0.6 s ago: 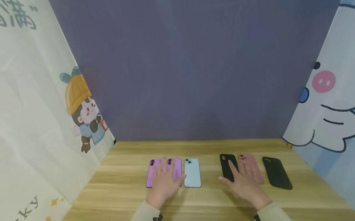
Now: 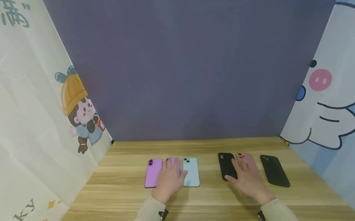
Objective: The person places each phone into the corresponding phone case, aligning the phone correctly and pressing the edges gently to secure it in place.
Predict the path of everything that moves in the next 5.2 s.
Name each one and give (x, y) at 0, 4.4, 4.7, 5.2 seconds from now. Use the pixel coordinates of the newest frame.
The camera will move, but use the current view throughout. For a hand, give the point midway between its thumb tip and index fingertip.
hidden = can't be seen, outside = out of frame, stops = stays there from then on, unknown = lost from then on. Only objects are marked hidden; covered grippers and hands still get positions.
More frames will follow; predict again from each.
black phone case: (275, 171) hidden (266, 167) (258, 165)
left hand: (183, 166) (190, 171) stops

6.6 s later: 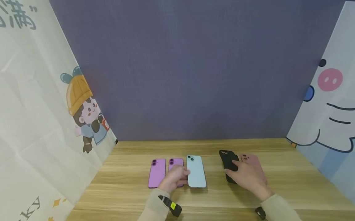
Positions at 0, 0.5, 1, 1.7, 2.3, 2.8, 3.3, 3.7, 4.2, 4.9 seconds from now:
black phone case: (231, 166) (223, 164) (217, 165) (212, 166) (210, 168) (208, 170) (206, 172) (206, 173) stops
left hand: (193, 174) (194, 173) (195, 173) (196, 173) (197, 173) (199, 174) (200, 175) (199, 176) (199, 176) (202, 175)
right hand: (231, 166) (223, 165) (217, 166) (212, 167) (210, 169) (209, 170) (209, 171) (213, 172) (213, 174) (212, 175)

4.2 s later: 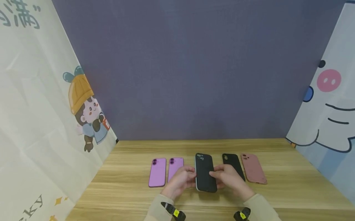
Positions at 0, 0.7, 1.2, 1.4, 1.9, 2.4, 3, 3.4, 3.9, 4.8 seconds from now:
black phone case: (206, 173) (204, 174) (205, 176) (204, 178) (203, 181) (202, 182) (202, 185) (203, 180) (205, 171) (205, 164)
left hand: (199, 175) (202, 174) (202, 177) (202, 178) (201, 179) (201, 179) (201, 180) (199, 175) (198, 171) (192, 172)
right hand: (213, 173) (212, 174) (214, 168) (215, 166) (216, 171) (217, 174) (220, 182) (220, 178) (223, 173) (224, 169)

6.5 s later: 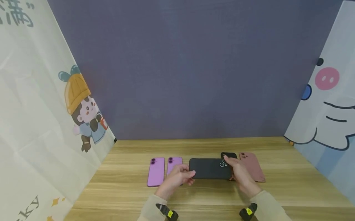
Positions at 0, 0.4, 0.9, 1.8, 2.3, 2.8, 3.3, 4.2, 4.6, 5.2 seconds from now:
black phone case: (210, 168) (209, 168) (207, 169) (205, 172) (202, 166) (203, 164) (205, 164) (200, 171) stops
left hand: (194, 175) (193, 173) (194, 167) (192, 166) (189, 165) (190, 164) (195, 172) (196, 172) (198, 175) (206, 179)
right hand: (226, 162) (224, 163) (223, 163) (221, 168) (219, 167) (214, 170) (216, 168) (211, 174) (211, 177) (210, 178)

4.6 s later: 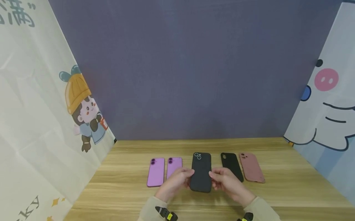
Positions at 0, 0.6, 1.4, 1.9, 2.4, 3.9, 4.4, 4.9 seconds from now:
left hand: (198, 176) (206, 180) (207, 182) (207, 183) (196, 178) (195, 174) stops
right hand: (211, 177) (210, 178) (210, 179) (210, 180) (212, 176) (244, 161) (250, 167) (251, 170)

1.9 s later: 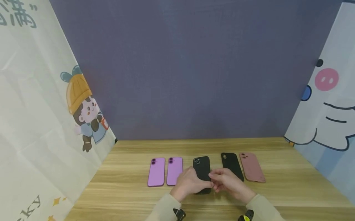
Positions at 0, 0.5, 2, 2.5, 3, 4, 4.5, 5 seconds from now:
black phone case: (202, 174) (199, 170) (196, 170) stops
left hand: (207, 183) (196, 178) (195, 174) (196, 174) (194, 174) (180, 172) stops
right hand: (211, 180) (212, 176) (245, 161) (250, 167) (252, 170) (252, 171) stops

